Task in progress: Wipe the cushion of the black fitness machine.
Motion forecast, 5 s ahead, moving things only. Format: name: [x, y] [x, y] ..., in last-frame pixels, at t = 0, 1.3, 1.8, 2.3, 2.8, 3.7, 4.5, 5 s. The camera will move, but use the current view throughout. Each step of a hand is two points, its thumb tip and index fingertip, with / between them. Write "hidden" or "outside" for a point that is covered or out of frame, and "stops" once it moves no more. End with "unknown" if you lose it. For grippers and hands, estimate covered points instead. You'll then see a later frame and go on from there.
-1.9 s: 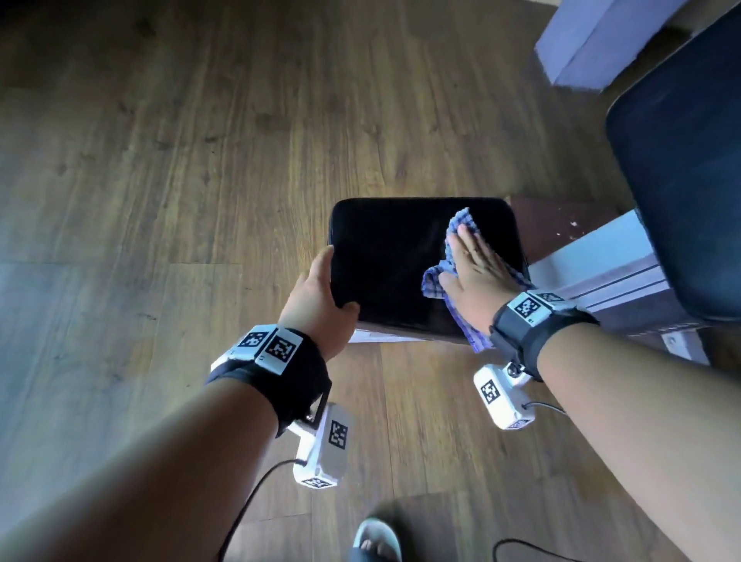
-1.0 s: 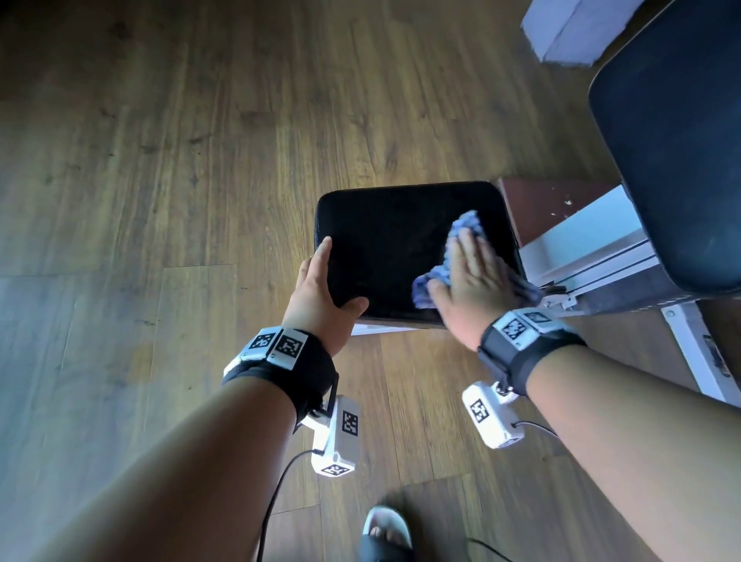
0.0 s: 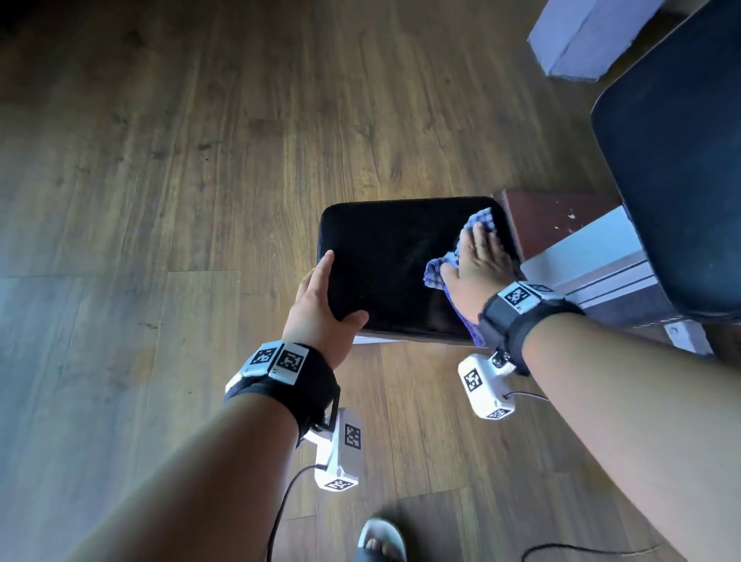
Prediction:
blue checkered rag: [465, 262] [372, 242] [340, 263] [343, 252] [344, 256] [339, 295] [349, 251] [368, 260]
left hand: [359, 310]/[326, 250] [398, 281]/[395, 251] [347, 275]/[331, 240] [344, 252]/[322, 227] [345, 255]/[329, 227] [354, 311]/[331, 278] [357, 260]/[342, 232] [301, 283]/[309, 254]
right hand: [449, 263]/[465, 227] [439, 311]/[460, 269] [440, 313]/[459, 271] [439, 313]/[455, 272] [437, 313]/[456, 271] [425, 299]/[456, 265] [417, 287]/[454, 260] [378, 285]/[395, 264]

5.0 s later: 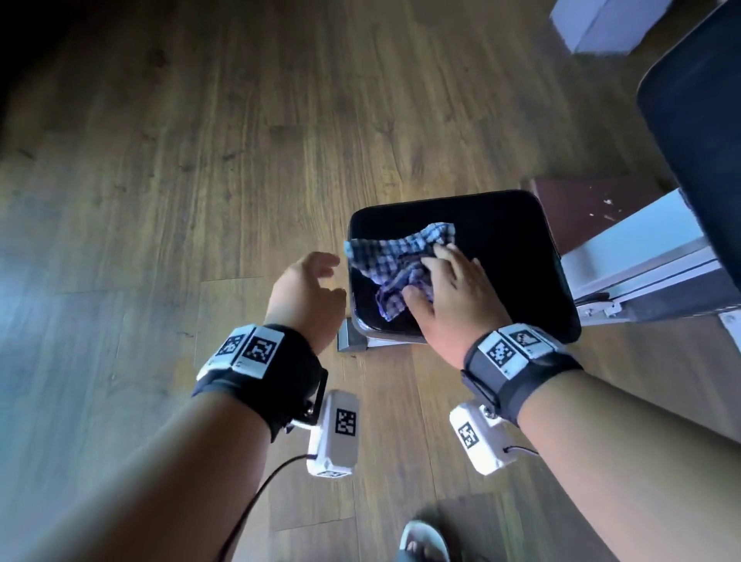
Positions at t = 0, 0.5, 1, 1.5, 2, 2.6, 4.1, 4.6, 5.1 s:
blue checkered rag: [401, 264] [433, 270] [406, 243] [369, 207] [422, 200] [511, 211] [415, 274] [402, 254] [367, 230]
left hand: [334, 291]/[340, 261] [367, 317]/[355, 263] [367, 318]/[352, 265] [367, 321]/[353, 266] [364, 321]/[351, 266] [365, 318]/[351, 267] [371, 319]/[355, 267] [371, 319]/[355, 279] [369, 319]/[351, 299]
right hand: [413, 290]/[427, 267] [429, 311]/[427, 271] [410, 275]/[390, 240] [376, 218]/[358, 207] [445, 211]/[425, 203] [522, 239]/[521, 207] [406, 316]/[398, 272] [397, 299]/[385, 260] [360, 250]/[346, 240]

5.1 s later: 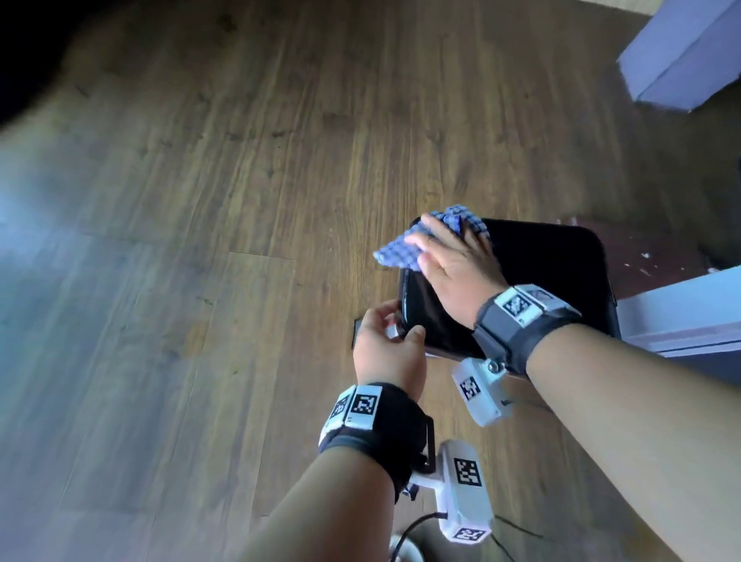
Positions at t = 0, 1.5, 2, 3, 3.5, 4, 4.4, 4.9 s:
blue checkered rag: [431, 238] [504, 248] [453, 273] [567, 272] [570, 301] [526, 239] [507, 245] [588, 322]
left hand: [416, 327]/[400, 303] [414, 326]/[396, 305] [424, 327]/[404, 303] [457, 322]/[417, 260] [456, 326]/[417, 260] [457, 326]/[409, 264] [440, 329]/[404, 270] [411, 325]/[414, 293]
right hand: [421, 256]/[405, 243] [503, 268]/[488, 246] [445, 307]/[430, 273] [571, 284]/[579, 257] [577, 314]/[576, 276] [513, 253]/[506, 222] [485, 260]/[484, 226] [575, 339]/[572, 298]

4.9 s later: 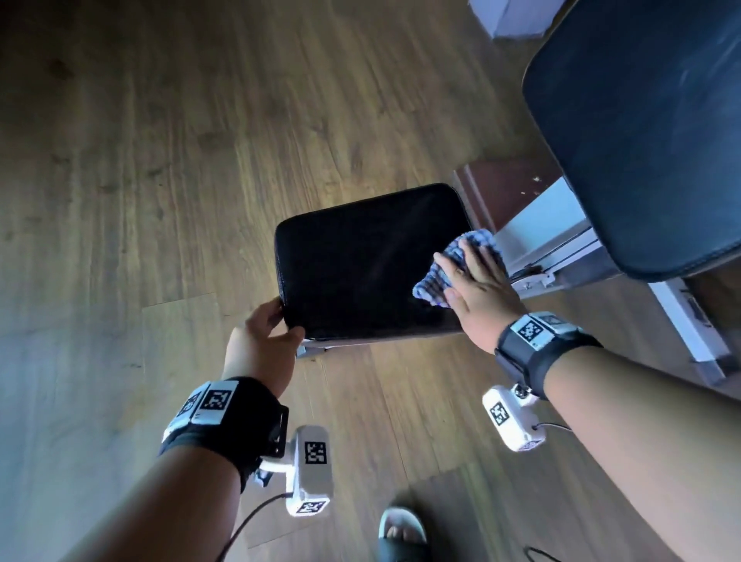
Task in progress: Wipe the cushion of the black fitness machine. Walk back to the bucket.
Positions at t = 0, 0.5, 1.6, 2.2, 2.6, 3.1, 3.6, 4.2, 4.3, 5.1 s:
blue checkered rag: [456, 269] [354, 305] [477, 264] [395, 182] [357, 210] [429, 192] [483, 276] [408, 286] [470, 277] hidden
left hand: [297, 329]/[295, 297] [294, 332]/[288, 297] [331, 310]/[296, 263] [334, 313]/[296, 261] [335, 313]/[294, 261] [332, 313]/[288, 262] [331, 311]/[289, 262] [330, 314]/[282, 269] [329, 315]/[282, 269] unknown
right hand: [450, 287]/[438, 252] [344, 335]/[322, 294] [490, 276]/[485, 276] [404, 217]/[382, 193] [363, 217]/[352, 209] [434, 199]/[430, 180] [473, 284]/[488, 277] [414, 325]/[409, 305] [460, 311]/[461, 294] unknown

